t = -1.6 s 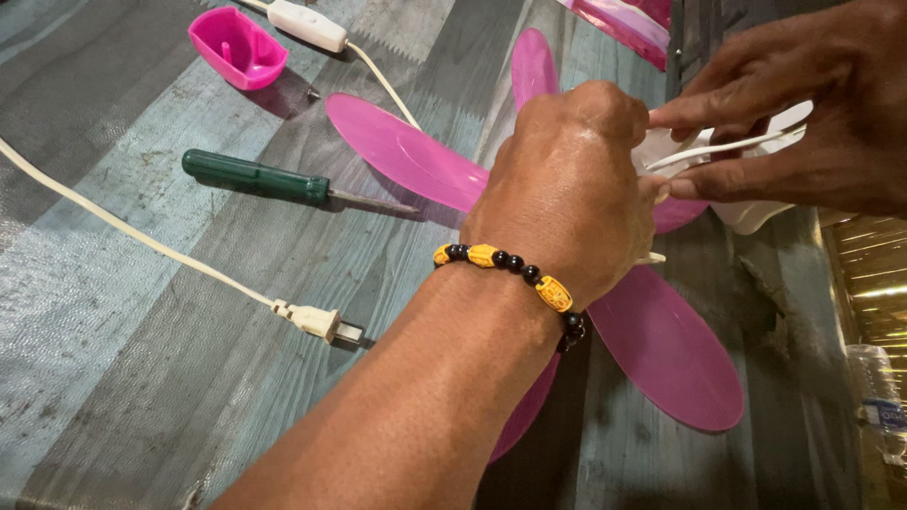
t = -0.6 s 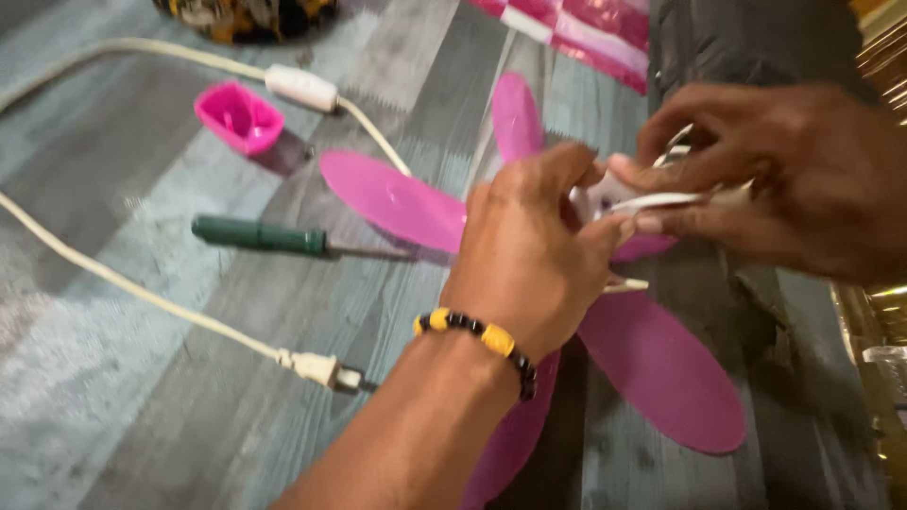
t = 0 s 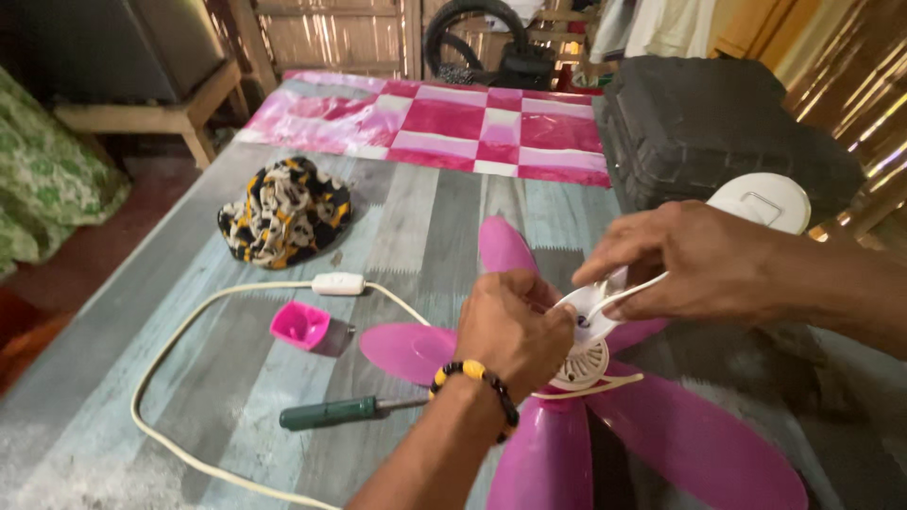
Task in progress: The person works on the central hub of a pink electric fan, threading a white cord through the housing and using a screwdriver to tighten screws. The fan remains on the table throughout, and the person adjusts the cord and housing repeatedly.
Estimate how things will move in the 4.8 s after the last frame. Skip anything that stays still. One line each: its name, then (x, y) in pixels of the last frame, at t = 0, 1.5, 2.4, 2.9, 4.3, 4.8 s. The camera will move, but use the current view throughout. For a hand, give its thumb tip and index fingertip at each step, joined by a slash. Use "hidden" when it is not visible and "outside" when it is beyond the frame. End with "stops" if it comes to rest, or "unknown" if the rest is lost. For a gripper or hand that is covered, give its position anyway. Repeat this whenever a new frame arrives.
left hand: (565, 306)/(554, 309) (567, 310)/(568, 314) (346, 334)/(358, 331) (513, 252)/(505, 254) (539, 314)/(541, 322) (574, 308)/(544, 273)
right hand: (611, 321)/(573, 289) (596, 316)/(590, 291) (600, 309)/(597, 295) (610, 311)/(601, 301) (625, 343)/(617, 287) (610, 350)/(611, 291)

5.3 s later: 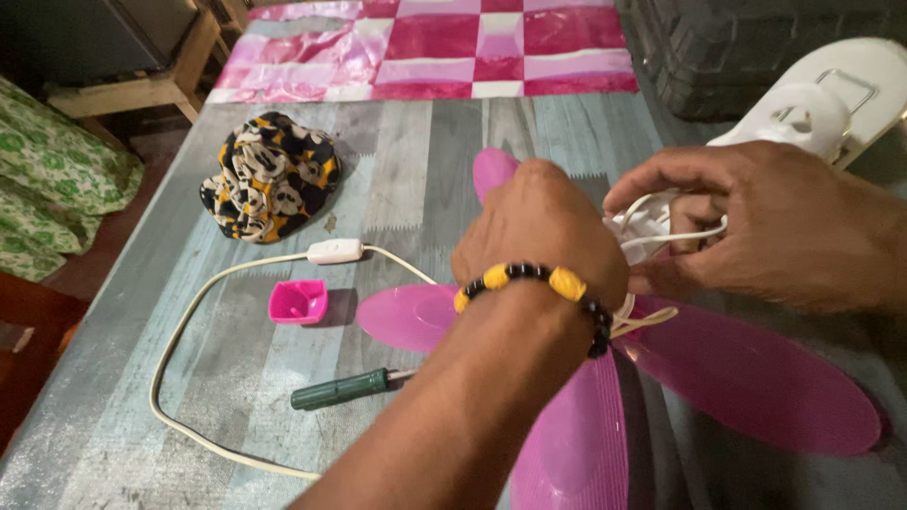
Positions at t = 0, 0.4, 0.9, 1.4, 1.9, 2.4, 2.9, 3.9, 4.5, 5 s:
pink electric fan with white housing: (621, 300) (631, 293) (662, 301) (599, 291) (594, 298) (578, 283) (567, 298) stops
green-handled screwdriver: (368, 384) (368, 384) (368, 384) (368, 384) (368, 384) (371, 369) (267, 355) (262, 376) (391, 379) (478, 394)
small metal screw: hidden hidden hidden hidden hidden hidden hidden (366, 297) (646, 295) (698, 304)
left hand: (603, 247)/(560, 215) (605, 248)/(575, 213) (649, 241)/(612, 209) (583, 254)/(553, 205) (452, 287)/(440, 296) (349, 392)/(347, 361) (247, 377)/(249, 375) (240, 394)/(242, 402) (358, 414)/(356, 402) (438, 410)/(455, 414)
right hand: (631, 286)/(623, 220) (629, 283)/(625, 212) (652, 281)/(637, 192) (634, 271)/(623, 206) (645, 275)/(617, 212) (631, 215)/(605, 176) (434, 332)/(445, 288) (375, 316)/(379, 304) (659, 301)/(655, 287) (733, 300)/(700, 294)

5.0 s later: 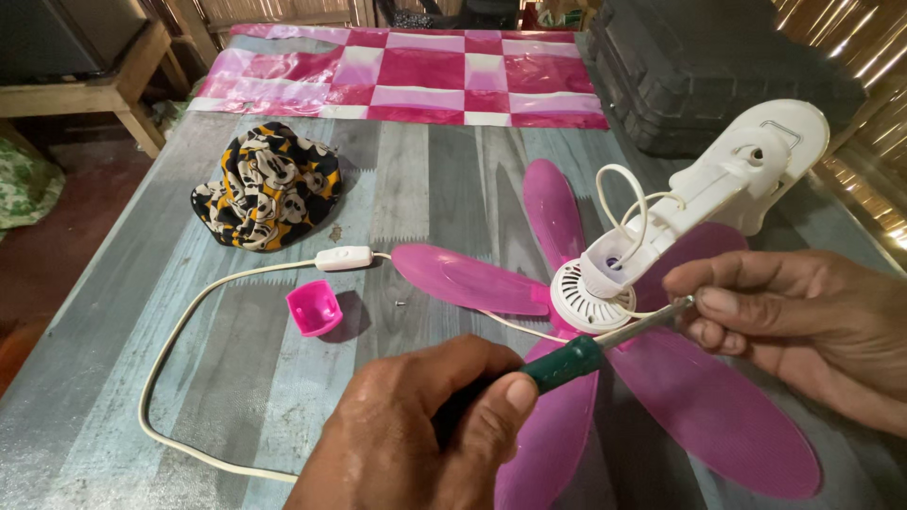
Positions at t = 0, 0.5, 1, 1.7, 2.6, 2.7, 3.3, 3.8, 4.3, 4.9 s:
green-handled screwdriver: (561, 366) (549, 369) (546, 372) (547, 382) (488, 291) (486, 290) (543, 232) (574, 199) (594, 191) (614, 184)
small metal screw: (690, 299) (682, 304) (672, 308) (668, 309) (619, 243) (617, 245) (626, 236) stops
left hand: (522, 385)/(524, 395) (514, 383)/(513, 401) (524, 403)/(508, 387) (521, 412)/(504, 403) (423, 309)/(419, 304) (423, 309)/(412, 309) (505, 220)/(485, 245) (543, 184)/(508, 219) (564, 179)/(520, 207) (579, 166)/(546, 174)
right hand: (721, 292)/(689, 291) (711, 296)/(676, 298) (695, 301)/(672, 300) (715, 306)/(681, 293) (617, 214)/(625, 208) (635, 199)/(640, 197) (644, 215)/(639, 191) (641, 210)/(648, 204) (634, 208)/(650, 207) (630, 209)/(644, 205)

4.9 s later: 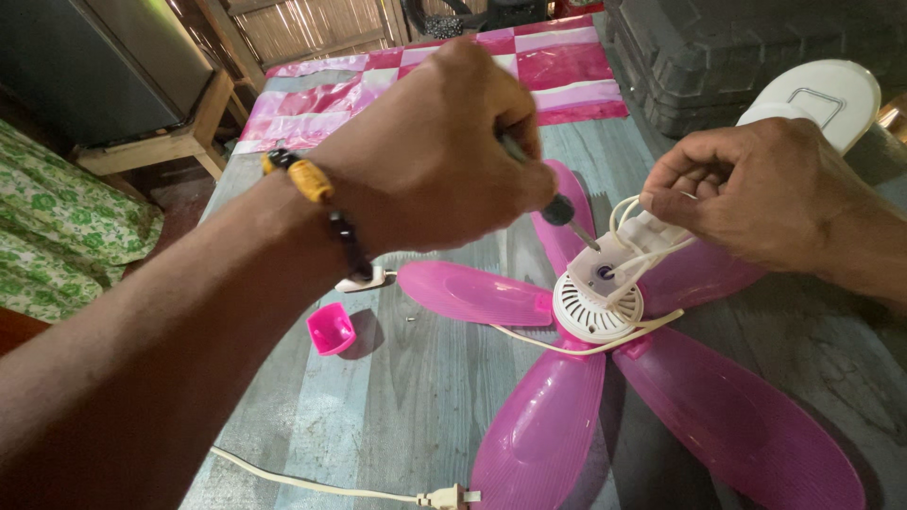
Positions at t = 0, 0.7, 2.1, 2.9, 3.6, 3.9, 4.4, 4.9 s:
green-handled screwdriver: (550, 201) (614, 192) (613, 174) (580, 88) hidden hidden hidden hidden
left hand: (542, 177)/(512, 187) (658, 129)/(613, 130) (642, 108)/(636, 112) (570, 18)/(535, 39) (571, 230)/(602, 226) (593, 251)/(618, 237) (587, 249)/(603, 248) (570, 230)/(581, 223)
right hand: (647, 203)/(667, 197) (646, 214)/(667, 195) (617, 253)/(621, 220) (631, 247)/(635, 227) (628, 258)/(636, 230) (633, 259)/(634, 225) (640, 267)/(645, 217) (650, 256)/(645, 224)

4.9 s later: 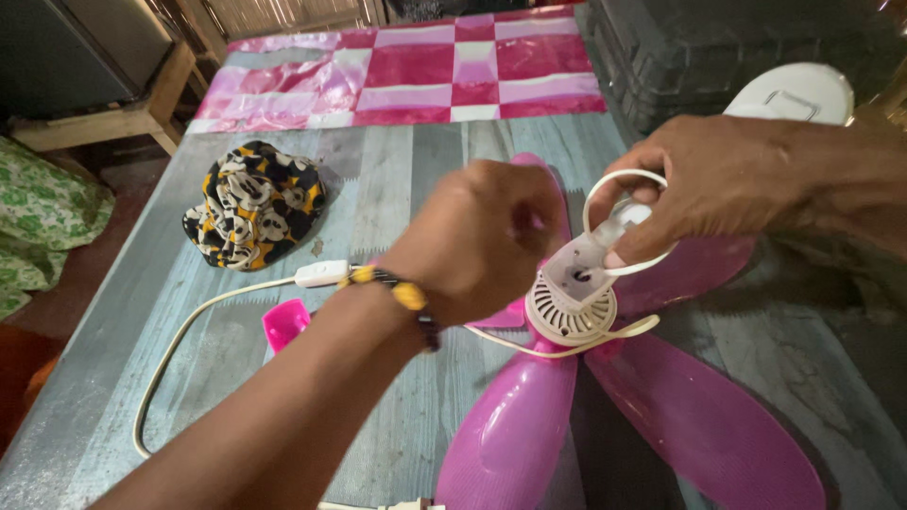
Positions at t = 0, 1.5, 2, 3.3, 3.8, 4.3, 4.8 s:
left hand: (539, 236)/(550, 230) (553, 285)/(554, 293) (565, 285)/(564, 291) (543, 294)/(529, 265) (543, 275)/(545, 254) (555, 265)/(567, 249) (557, 273)/(575, 253)
right hand: (618, 263)/(613, 228) (599, 271)/(612, 229) (595, 283)/(602, 240) (607, 277)/(582, 268) (591, 285)/(590, 271) (616, 274)/(601, 270) (611, 284)/(610, 288)

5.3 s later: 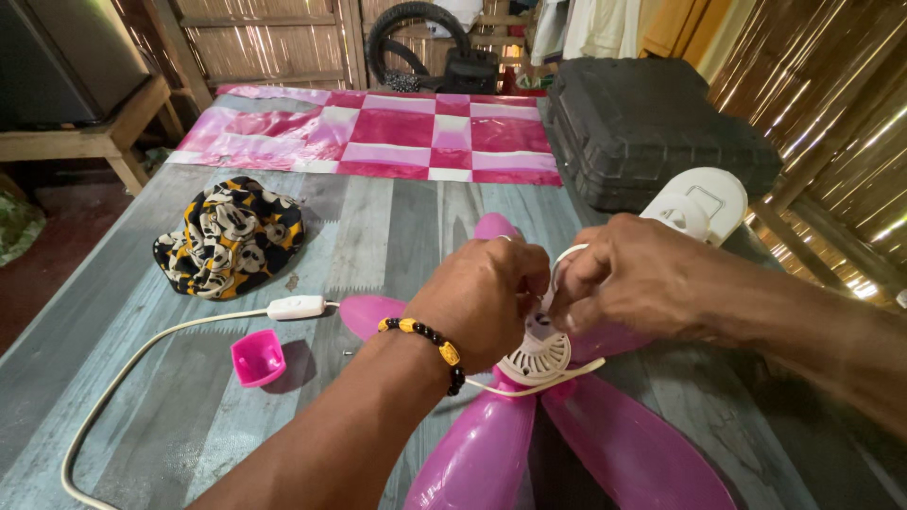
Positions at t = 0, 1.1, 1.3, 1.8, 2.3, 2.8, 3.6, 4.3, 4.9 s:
green-handled screwdriver: hidden hidden hidden hidden (467, 381) (458, 378) (478, 388) (421, 387) (243, 370)
left hand: (518, 302)/(535, 294) (520, 319)/(531, 302) (517, 315)/(533, 302) (520, 301)/(530, 293) (539, 311)/(523, 307) (549, 310)/(526, 302) (542, 317)/(523, 302) (477, 291)/(487, 293) (263, 290)/(279, 303)
right hand: (574, 333)/(574, 330) (579, 328)/(625, 315) (578, 329)/(608, 322) (578, 331)/(584, 332) (563, 322)/(585, 319) (571, 318)/(577, 321) (555, 302)/(580, 299) stops

